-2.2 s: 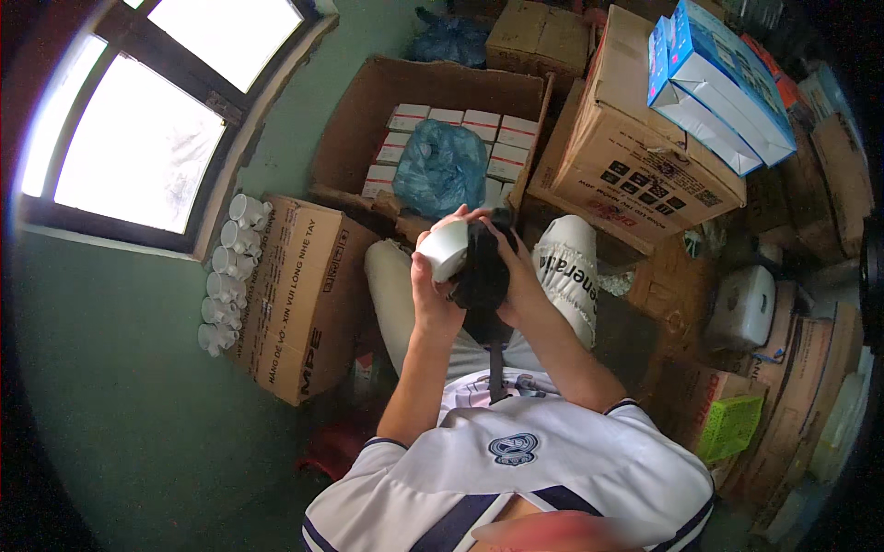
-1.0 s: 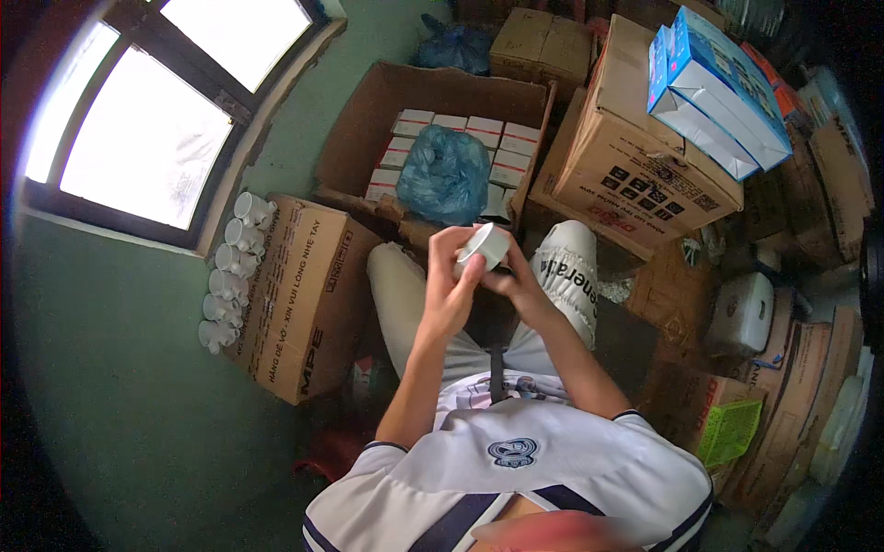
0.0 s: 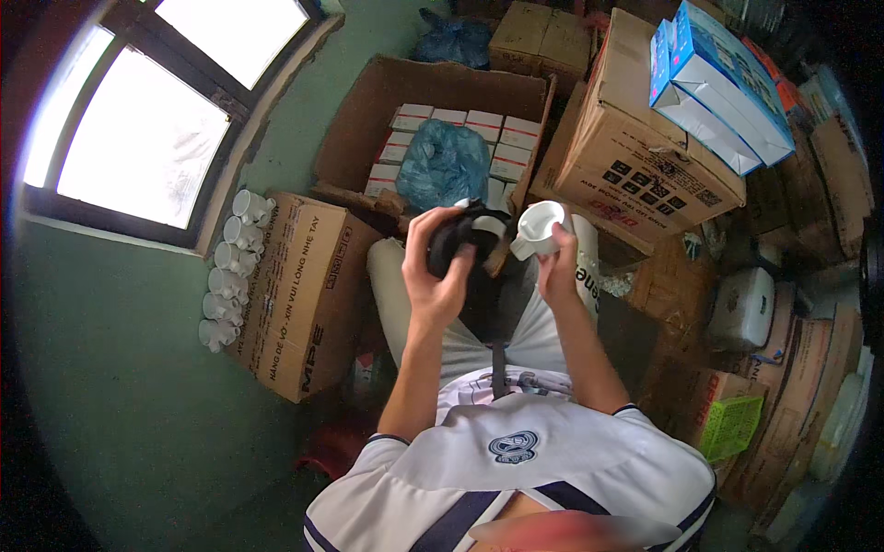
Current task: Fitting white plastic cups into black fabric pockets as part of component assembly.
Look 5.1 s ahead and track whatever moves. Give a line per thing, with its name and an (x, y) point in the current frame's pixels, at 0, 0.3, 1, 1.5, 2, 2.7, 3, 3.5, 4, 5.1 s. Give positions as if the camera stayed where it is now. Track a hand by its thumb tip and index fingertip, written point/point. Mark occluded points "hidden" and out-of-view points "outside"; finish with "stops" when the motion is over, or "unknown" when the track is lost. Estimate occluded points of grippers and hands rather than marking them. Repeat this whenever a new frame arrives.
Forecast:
black cloth with white trim: (461, 239) (524, 263) (520, 266) (541, 263) (534, 261) (504, 251) (506, 244) (494, 243) (451, 217) (446, 245)
white plastic cup with spout: (539, 228) (561, 209) (547, 223) (571, 212) (562, 215) (568, 230) (559, 217) (560, 222) (550, 224) (521, 268)
left hand: (475, 249)/(462, 214) (523, 275)/(521, 250) (518, 277)/(536, 236) (512, 284)/(536, 255) (528, 277)/(552, 237) (515, 264)/(528, 231) (509, 258)/(520, 228) (505, 251)/(513, 220) (469, 226)/(452, 196) (439, 259)/(443, 235)
right hand: (557, 221)/(541, 211) (586, 197)/(552, 193) (587, 207)/(524, 194) (617, 205)/(548, 173) (574, 200)/(557, 194) (592, 205)/(578, 203) (575, 201)/(572, 198) (583, 201)/(567, 202) (583, 211)/(536, 206) (526, 299)/(533, 218)

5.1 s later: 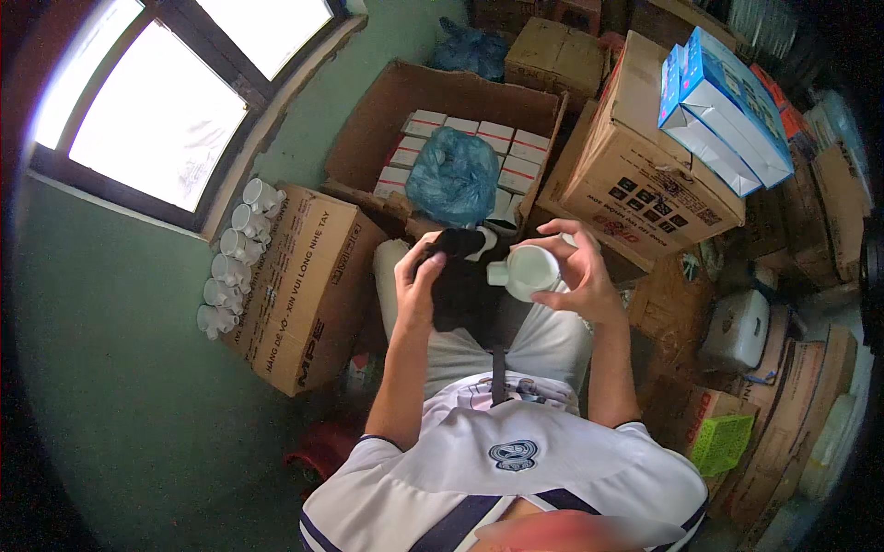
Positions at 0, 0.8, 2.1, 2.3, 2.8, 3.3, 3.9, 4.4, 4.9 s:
black cloth with white trim: (457, 247) hidden (464, 371) (506, 293) (577, 268) (576, 268) (524, 271) (528, 270) (478, 230)
white plastic cup with spout: (529, 273) (462, 302) (244, 336) stops
white plastic cup with spout: hidden hidden hidden hidden hidden hidden (465, 178) (512, 226) (518, 226)
left hand: (450, 259)/(454, 237) (470, 341)/(455, 293) (258, 332)/(241, 333) (288, 314)/(276, 309) (456, 182)/(458, 174) (441, 203)/(426, 185) (454, 188)/(446, 169) (507, 271)/(507, 230) (480, 265)/(468, 249)
right hand: (532, 303)/(543, 226) (487, 276)/(451, 274) (472, 378)/(461, 351) (504, 292)/(503, 267) (583, 248)/(557, 255) (582, 251)/(554, 253) (530, 242)/(523, 246) (520, 255)/(532, 241) (533, 252)/(543, 237)

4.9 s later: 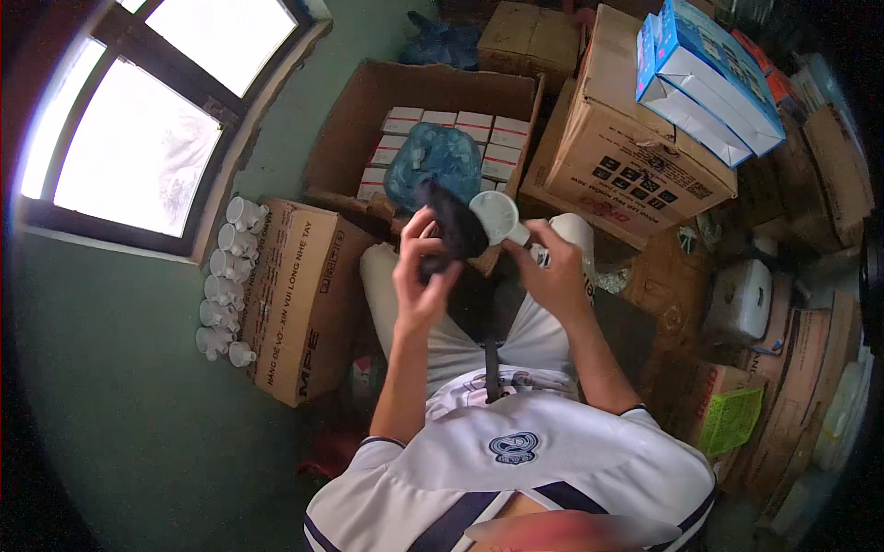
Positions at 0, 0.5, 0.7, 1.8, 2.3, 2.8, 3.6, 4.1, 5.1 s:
black cloth with white trim: (453, 228) (449, 225) (455, 237) (461, 230) (462, 250) (452, 265) (420, 247) (446, 286) (468, 302)
white plastic cup with spout: (496, 218) (484, 239) (482, 249) (478, 252) (481, 242) (488, 233) (460, 287) (409, 314) (255, 317)
left hand: (459, 263)/(445, 248) (434, 223)/(439, 206) (465, 234)/(461, 218) (479, 248)/(468, 211) (483, 264)/(473, 240) (464, 259)/(465, 245) (420, 239)/(437, 236) (442, 306)/(406, 279) (262, 320)/(254, 319)
right hand: (514, 244)/(523, 227) (507, 262)/(509, 231) (506, 266)/(502, 237) (482, 271)/(485, 272) (477, 275)/(473, 275) (493, 257)/(501, 254) (475, 301)/(464, 294) (443, 317)/(449, 301) (482, 282)/(463, 291)

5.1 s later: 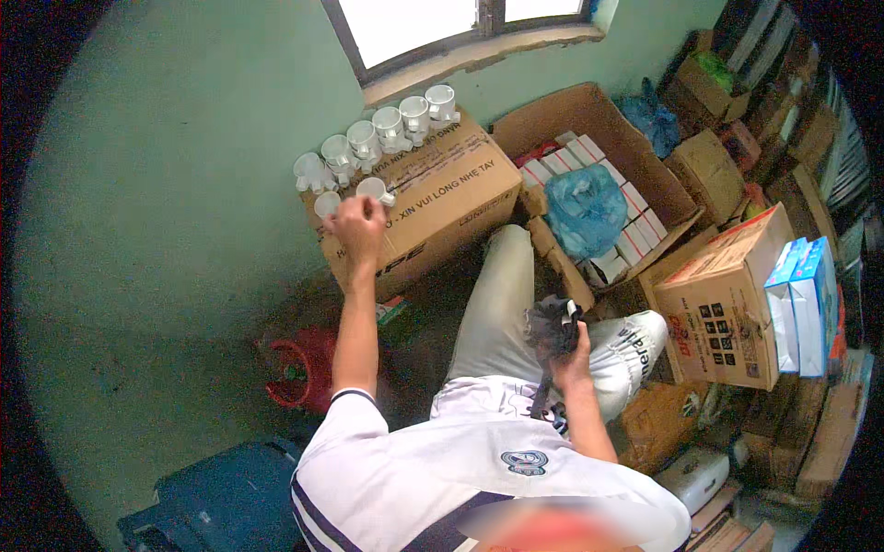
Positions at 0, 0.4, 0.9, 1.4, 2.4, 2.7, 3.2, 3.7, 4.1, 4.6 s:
black cloth with white trim: (554, 326) (574, 309) (537, 257) (521, 285) (626, 289) (643, 288) (657, 280) (648, 277) (640, 294) (642, 278)
white plastic cup with spout: (373, 193) (356, 188) stops
white plastic cup with spout: hidden hidden hidden hidden hidden (619, 322) (638, 312) (638, 317) (631, 322) (628, 317)
left hand: (370, 200)/(363, 194) (377, 195)/(363, 192) (534, 262)/(533, 246) (514, 261)/(527, 259) (624, 298)/(636, 266) (652, 281)/(655, 268) (659, 272)/(660, 253) (652, 269)/(658, 253) (637, 297)/(661, 270) (651, 268)/(655, 260)
right hand: (578, 319)/(556, 315) (602, 307)/(580, 300) (585, 261)/(576, 257) (565, 201)/(569, 206) (640, 282)/(607, 268) (658, 300)/(621, 293) (675, 300)/(639, 285) (669, 284)/(640, 282) (659, 286)/(627, 285) (649, 291)/(627, 301)

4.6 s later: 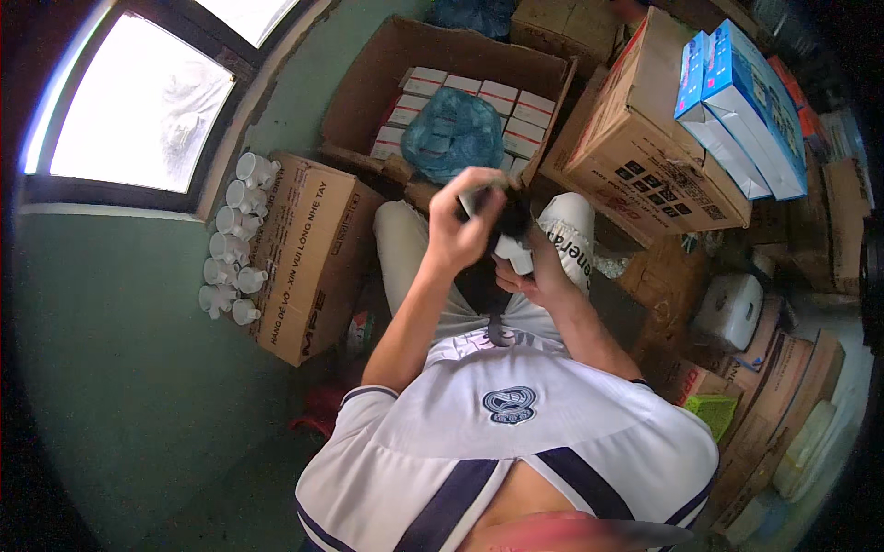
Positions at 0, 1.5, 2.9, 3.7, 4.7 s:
black cloth with white trim: (497, 215) (493, 233) (487, 249) (501, 236) (475, 235)
white plastic cup with spout: (515, 254) hidden (545, 200) (537, 209) (513, 225)
left hand: (502, 198)/(502, 185) (514, 233)/(512, 197) (498, 257)/(506, 223) (505, 241)/(517, 205) (493, 237)/(490, 203)
right hand: (526, 211)/(503, 239) (527, 194)/(510, 189) (551, 176)/(543, 173) (534, 192)/(530, 183) (515, 206)/(495, 193)

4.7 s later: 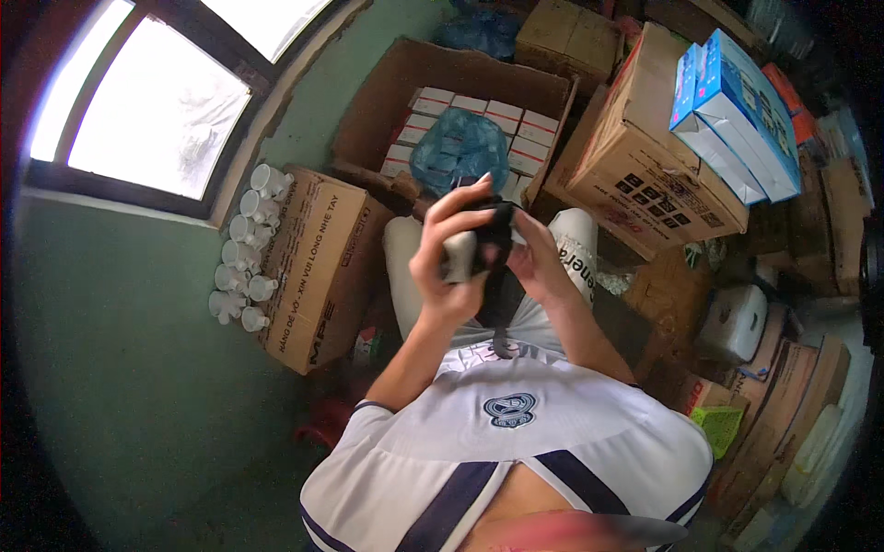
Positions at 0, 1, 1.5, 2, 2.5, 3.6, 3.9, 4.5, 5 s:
black cloth with white trim: (479, 240) (461, 220) (514, 238) (510, 231) (479, 208) (514, 217) (502, 225) (522, 230) (541, 232)
white plastic cup with spout: (517, 236) (530, 219) (536, 226) (542, 233) (547, 232) (550, 212) (546, 210) (539, 202) (564, 210)
left hand: (497, 243)/(493, 210) (481, 246)/(475, 194) (492, 245)/(519, 208) (488, 245)/(518, 209) (462, 225)/(481, 181) (520, 241)/(522, 199) (506, 233)/(496, 193) (528, 244)/(526, 208) (542, 265)/(558, 228)
right hand: (519, 218)/(499, 206) (539, 208)/(519, 211) (531, 220)/(523, 211) (562, 202)/(518, 222) (573, 204)/(532, 240) (581, 196)/(543, 187) (540, 202)/(541, 180) (550, 211)/(516, 197) (579, 202)/(525, 191)

